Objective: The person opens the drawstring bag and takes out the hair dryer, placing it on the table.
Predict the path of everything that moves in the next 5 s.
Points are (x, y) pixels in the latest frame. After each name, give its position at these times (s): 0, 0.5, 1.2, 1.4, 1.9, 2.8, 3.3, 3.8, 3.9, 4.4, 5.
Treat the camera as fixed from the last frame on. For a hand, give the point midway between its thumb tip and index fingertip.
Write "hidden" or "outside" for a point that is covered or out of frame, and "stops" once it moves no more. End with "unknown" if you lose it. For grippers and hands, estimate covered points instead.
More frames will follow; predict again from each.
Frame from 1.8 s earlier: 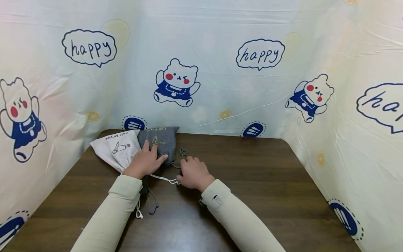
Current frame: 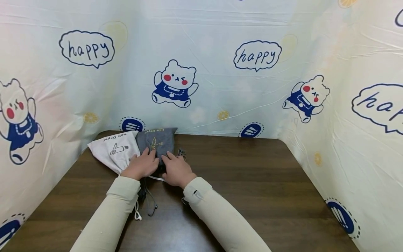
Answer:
dark gray drawstring bag: (157, 146) (156, 146) (157, 147) (157, 148) (158, 148) (162, 151) (165, 152) (168, 153) (168, 154) (172, 156) (175, 158)
right hand: (156, 165) (155, 165) (155, 166) (156, 167) (158, 169) (164, 172) (166, 174) (169, 176) (170, 176) (174, 179) (178, 181)

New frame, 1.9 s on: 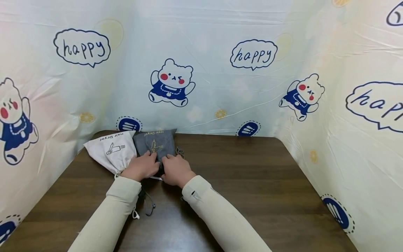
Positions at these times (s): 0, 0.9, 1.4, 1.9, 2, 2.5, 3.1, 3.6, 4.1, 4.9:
dark gray drawstring bag: (156, 148) (160, 150) (162, 151) (165, 152) (166, 153) (169, 155) (173, 157) (176, 159) (181, 161) (184, 164)
left hand: (152, 158) (155, 163) (156, 166) (159, 168) (160, 168) (163, 173) (166, 175) (169, 179) (173, 181) (178, 185)
right hand: (155, 168) (161, 172) (163, 174) (167, 175) (168, 175) (172, 178) (176, 180) (179, 183) (184, 185) (188, 189)

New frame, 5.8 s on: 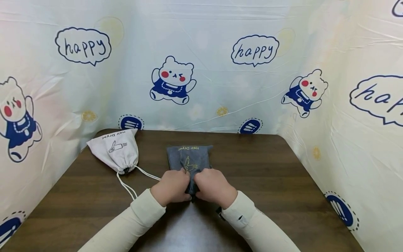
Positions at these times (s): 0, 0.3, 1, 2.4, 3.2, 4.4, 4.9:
dark gray drawstring bag: (190, 165) (192, 168) (196, 171) (196, 170) (196, 170) (198, 166) (198, 163)
left hand: (182, 189) (183, 192) (186, 195) (186, 194) (186, 194) (190, 185) (190, 180)
right hand: (193, 191) (195, 194) (198, 200) (197, 194) (199, 194) (202, 187) (203, 183)

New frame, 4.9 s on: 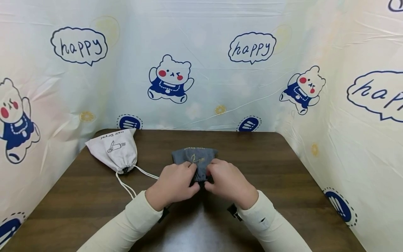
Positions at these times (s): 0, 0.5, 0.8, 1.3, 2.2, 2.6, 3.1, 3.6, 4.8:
left hand: (189, 179) (190, 171) (190, 168) (190, 166) (189, 165) (188, 166) (185, 168) stops
right hand: (201, 182) (201, 176) (201, 174) (201, 171) (202, 170) (203, 170) (203, 169) (205, 168) (208, 167)

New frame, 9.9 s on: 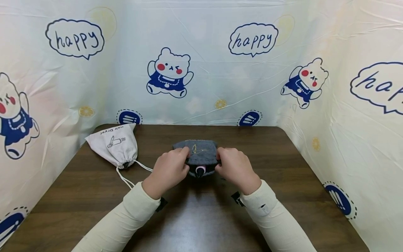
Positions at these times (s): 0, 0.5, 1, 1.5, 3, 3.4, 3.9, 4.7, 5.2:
dark gray drawstring bag: (199, 153) (199, 154) (199, 154) (199, 154) (199, 154) (199, 154) (198, 158) (197, 160) (197, 162)
left hand: (180, 161) (179, 161) (179, 162) (178, 162) (178, 164) (177, 167) (177, 175) (182, 186) (183, 156)
right hand: (214, 164) (214, 164) (214, 163) (214, 163) (215, 165) (218, 168) (218, 173) (214, 179) (203, 194)

